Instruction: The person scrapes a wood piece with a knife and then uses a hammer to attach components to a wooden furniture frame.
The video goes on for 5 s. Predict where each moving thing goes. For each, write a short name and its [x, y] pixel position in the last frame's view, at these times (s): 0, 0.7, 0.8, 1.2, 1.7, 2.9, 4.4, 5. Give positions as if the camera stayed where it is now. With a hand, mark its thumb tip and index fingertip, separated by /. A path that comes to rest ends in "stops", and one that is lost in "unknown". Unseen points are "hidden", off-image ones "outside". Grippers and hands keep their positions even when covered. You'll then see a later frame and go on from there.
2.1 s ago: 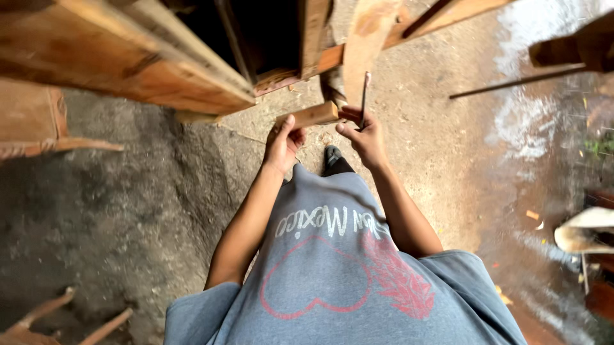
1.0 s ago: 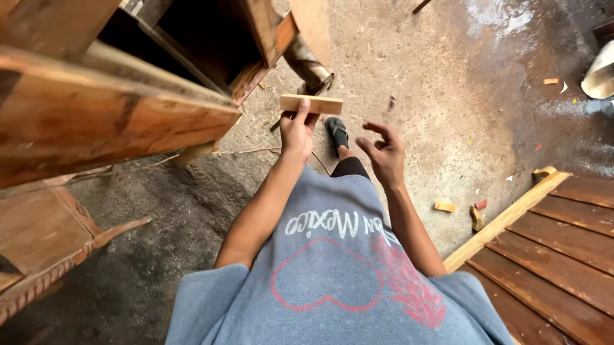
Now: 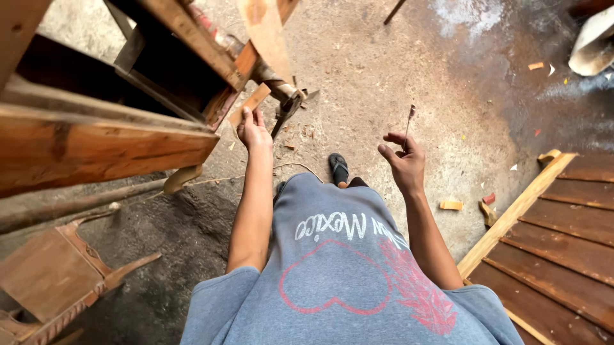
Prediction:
small rectangular wood block: [249, 103] [363, 107] [379, 110] [415, 159] [425, 181] [512, 205] [489, 219] [495, 215]
black-handled knife: [408, 128] [438, 154] [449, 157] [455, 191] [472, 214] [527, 239] [545, 252] [553, 248]
left hand: [244, 109]/[246, 106] [360, 107]/[349, 94] [375, 112]/[365, 95] [409, 156]/[405, 137] [413, 179]/[413, 159] [509, 207]/[506, 205] [502, 207]/[500, 214] [507, 203]/[504, 212]
right hand: [381, 147]/[388, 135] [413, 163]/[422, 155] [423, 163]/[434, 156] [431, 190]/[438, 180] [447, 212]/[448, 200] [517, 231]/[537, 231] [535, 260]/[549, 256] [541, 256]/[557, 252]

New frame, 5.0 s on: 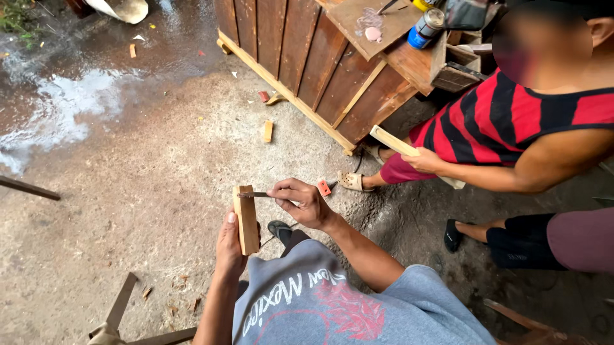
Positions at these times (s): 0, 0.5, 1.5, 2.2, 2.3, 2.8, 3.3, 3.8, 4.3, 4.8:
small rectangular wood block: [246, 219] [248, 222] [249, 208] [244, 182] [239, 175] [221, 162] [215, 192] [218, 280] [217, 329] outside
black-handled knife: [267, 195] [268, 193] [265, 177] [254, 151] [250, 146] [227, 106] [182, 153] [182, 275] [199, 332] outside
left hand: [230, 215]/[245, 204] [234, 217]/[245, 204] [234, 203]/[243, 190] [227, 177]/[240, 165] [223, 173]/[235, 159] [202, 167]/[212, 150] [200, 202]/[197, 187] [211, 299]/[199, 281] outside/[201, 332] outside
right hand: [276, 202]/[269, 195] [278, 199]/[270, 192] [275, 183]/[265, 175] [261, 156]/[252, 148] [257, 154]/[249, 146] [240, 111]/[227, 111] [193, 150]/[182, 154] [188, 259]/[180, 276] [202, 313]/[197, 335] [203, 335]/outside

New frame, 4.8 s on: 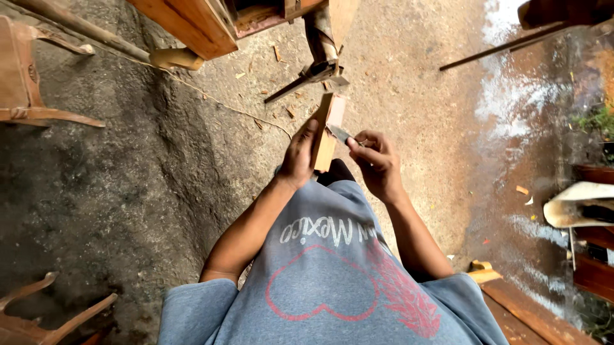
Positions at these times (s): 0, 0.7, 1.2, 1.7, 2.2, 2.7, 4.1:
small rectangular wood block: [328, 132] [323, 120] [327, 106] [314, 100] [301, 93] [297, 91] [300, 109]
black-handled knife: [349, 140] [358, 88] [361, 78] [341, 96] [324, 124] [321, 134] [341, 116]
left hand: [310, 122]/[328, 114] [305, 111]/[317, 95] [308, 97]/[325, 83] [296, 89]/[312, 79] [283, 85]/[301, 83] [278, 83]/[292, 77] [301, 118]/[297, 97]
right hand: [353, 156]/[350, 145] [371, 102]/[360, 89] [370, 92]/[361, 80] [356, 106]/[342, 95] [341, 137]/[321, 124] [337, 147]/[318, 136] [344, 127]/[337, 114]

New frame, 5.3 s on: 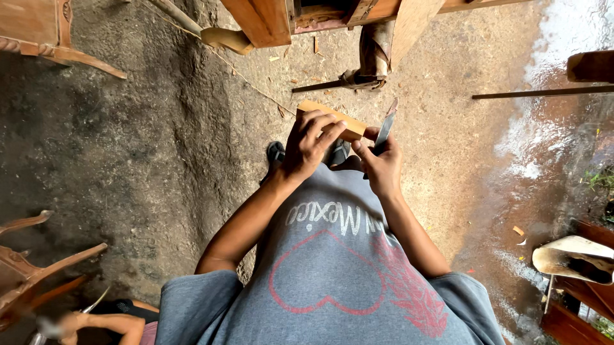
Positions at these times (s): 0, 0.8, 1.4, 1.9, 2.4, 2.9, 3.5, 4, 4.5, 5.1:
small rectangular wood block: [332, 121] [325, 125] [354, 115] [409, 68] [420, 55] [428, 31] [378, 67] [332, 74] [331, 37] [335, 61]
black-handled knife: [385, 131] [383, 132] [451, 84] [504, 17] hidden hidden [571, 9] [456, 80] [439, 90] [397, 86]
left hand: [327, 133]/[343, 121] [317, 134]/[328, 128] [347, 124]/[348, 116] [407, 75]/[406, 70] [419, 60]/[415, 61] [429, 36]/[423, 32] [376, 67]/[378, 71] [329, 70]/[332, 75] [332, 29]/[330, 39] [332, 63]/[335, 66]
right hand: [356, 143]/[366, 133] [351, 145]/[360, 124] [443, 105]/[452, 87] [507, 38]/[509, 26] outside outside [564, 16]/[570, 13] [440, 91]/[444, 96] [418, 101]/[424, 98] [405, 98]/[401, 86]

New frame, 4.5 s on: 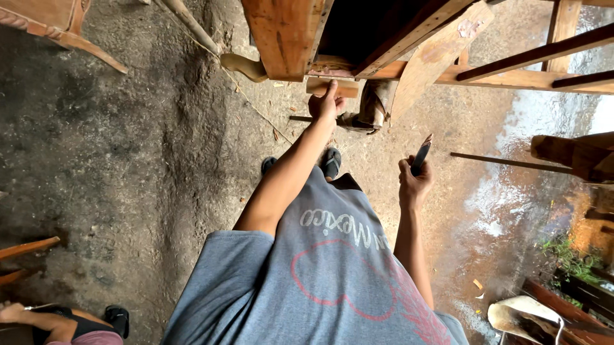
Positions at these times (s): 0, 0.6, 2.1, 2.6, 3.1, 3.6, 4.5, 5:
small rectangular wood block: [332, 87] [335, 113] [336, 120] [328, 119] [347, 139] [345, 161] [341, 153] [343, 151]
black-handled knife: [421, 155] [386, 146] [379, 138] [366, 160] [394, 147] [389, 138] [387, 131] [371, 138]
left hand: [334, 81]/[331, 89] [331, 114]/[333, 117] [338, 127]/[334, 126] [330, 124]/[325, 120] [342, 142]/[341, 138] [345, 161]/[343, 160] [340, 154]/[337, 148] [342, 154]/[339, 146]
right hand: [402, 161]/[407, 159] [391, 158]/[390, 148] [384, 153]/[381, 140] [370, 170]/[361, 159] [401, 157]/[398, 148] [400, 148]/[396, 141] [392, 148]/[390, 138] [372, 154]/[370, 142]

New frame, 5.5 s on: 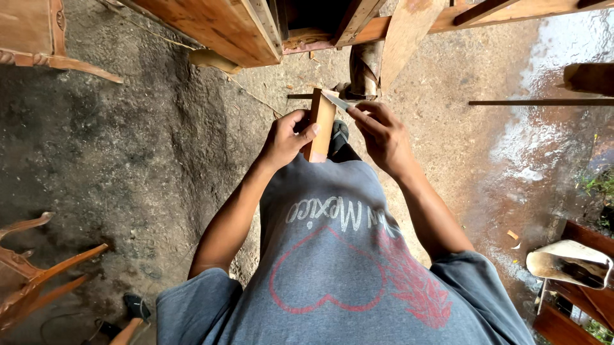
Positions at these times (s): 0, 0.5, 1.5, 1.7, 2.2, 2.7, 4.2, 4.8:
small rectangular wood block: [320, 125] [313, 102] [317, 89] [324, 74] [319, 70] [334, 106] [443, 27] [441, 29]
black-handled knife: [347, 107] [409, 93] [407, 102] [413, 103] [418, 101] [441, 62] hidden outside
left hand: [317, 127]/[318, 121] [306, 97]/[314, 106] [314, 86]/[321, 93] [326, 68]/[327, 75] [330, 65]/[316, 62] [335, 111]/[327, 103] [447, 23]/[440, 23] [440, 53]/[428, 44]
right hand: [359, 124]/[348, 111] [414, 102]/[412, 89] [412, 111]/[411, 98] [418, 108]/[416, 96] [422, 105]/[421, 92] [443, 76]/[442, 61] outside [560, 7]/[562, 2]

